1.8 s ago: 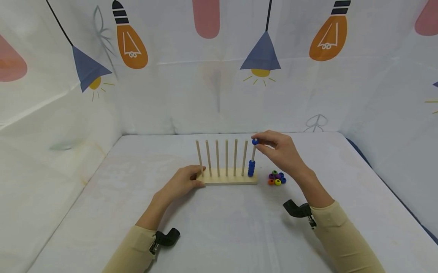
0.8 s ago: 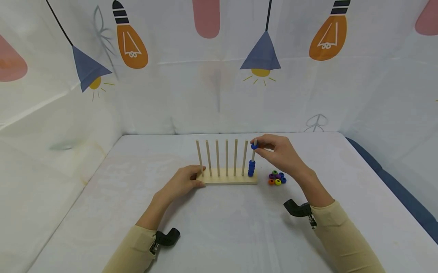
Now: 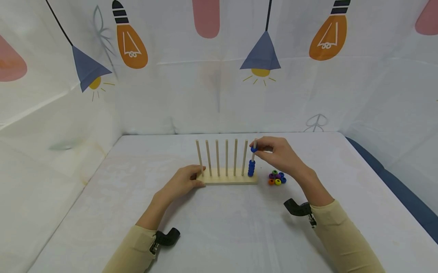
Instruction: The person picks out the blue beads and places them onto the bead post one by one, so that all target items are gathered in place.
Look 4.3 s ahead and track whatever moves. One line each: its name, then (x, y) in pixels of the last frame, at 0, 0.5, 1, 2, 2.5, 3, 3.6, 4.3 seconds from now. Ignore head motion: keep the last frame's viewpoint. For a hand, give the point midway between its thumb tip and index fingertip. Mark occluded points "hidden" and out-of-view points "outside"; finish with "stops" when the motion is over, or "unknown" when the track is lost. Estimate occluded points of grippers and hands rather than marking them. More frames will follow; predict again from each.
blue bead: (253, 150) (253, 153) (253, 155) (252, 158) stops
right hand: (254, 151) (254, 154) (253, 157) (253, 160) (253, 161) (253, 162) (260, 160) (268, 161)

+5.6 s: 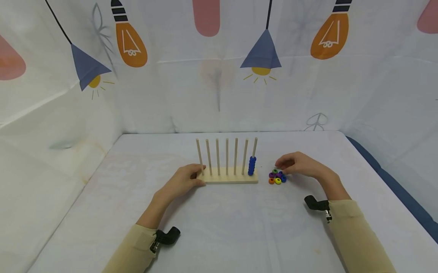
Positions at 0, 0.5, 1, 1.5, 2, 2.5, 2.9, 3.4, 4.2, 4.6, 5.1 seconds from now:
blue bead: (281, 174) (281, 174) (279, 172) (278, 171) (278, 170) (278, 169) (278, 168) (277, 166) (273, 160) (271, 158) (268, 154)
right hand: (280, 170) (281, 172) (279, 174) (279, 173) (280, 172) (280, 171) (279, 170) (278, 168) (275, 162) (273, 160) (269, 155)

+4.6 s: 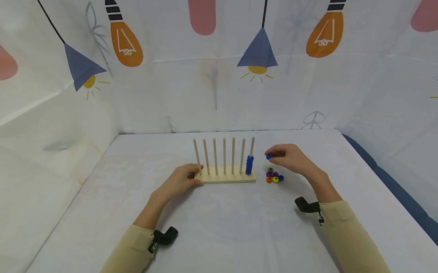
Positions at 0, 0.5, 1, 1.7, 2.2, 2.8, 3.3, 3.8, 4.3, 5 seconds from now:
blue bead: (268, 157) (265, 153) (264, 149) (260, 143) (260, 139) (257, 135) (255, 136) (253, 138) (252, 140) (251, 145)
right hand: (270, 159) (266, 154) (264, 149) (261, 144) (261, 140) (257, 136) (254, 137) (252, 139) (252, 140) (252, 145)

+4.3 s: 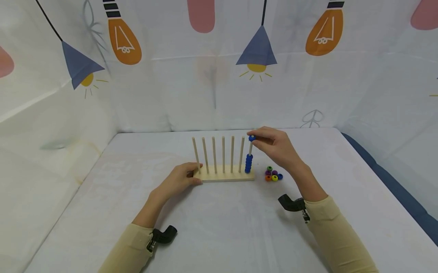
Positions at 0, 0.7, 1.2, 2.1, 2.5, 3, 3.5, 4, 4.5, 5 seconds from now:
blue bead: (251, 139) (250, 143) (250, 145) (250, 150) stops
right hand: (252, 139) (252, 144) (251, 146) (250, 152) (250, 153) (250, 155) (251, 156) (255, 157) (260, 158) (270, 160)

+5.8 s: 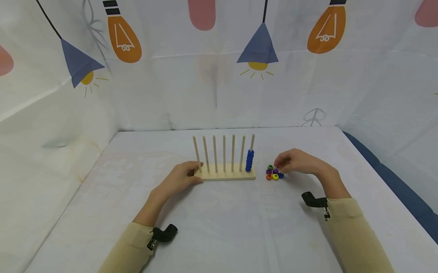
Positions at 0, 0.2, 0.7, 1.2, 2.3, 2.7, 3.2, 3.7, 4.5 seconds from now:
blue bead: (281, 175) (281, 175) (280, 174) (279, 172) (277, 167) (276, 162) (273, 158) (271, 155) (270, 150)
right hand: (280, 171) (281, 174) (280, 176) (280, 176) (279, 171) (277, 164) (274, 159) (272, 156) (270, 152)

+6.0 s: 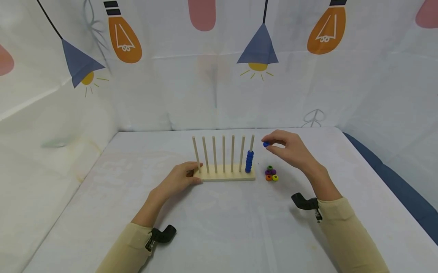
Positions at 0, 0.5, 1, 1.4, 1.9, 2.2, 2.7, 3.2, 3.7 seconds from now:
blue bead: (266, 144) (265, 140) (259, 138) (258, 136) (256, 134) (254, 134) (253, 136) (252, 139) (251, 142)
right hand: (266, 145) (265, 141) (259, 138) (258, 137) (257, 135) (255, 135) (253, 137) (252, 140) (252, 143)

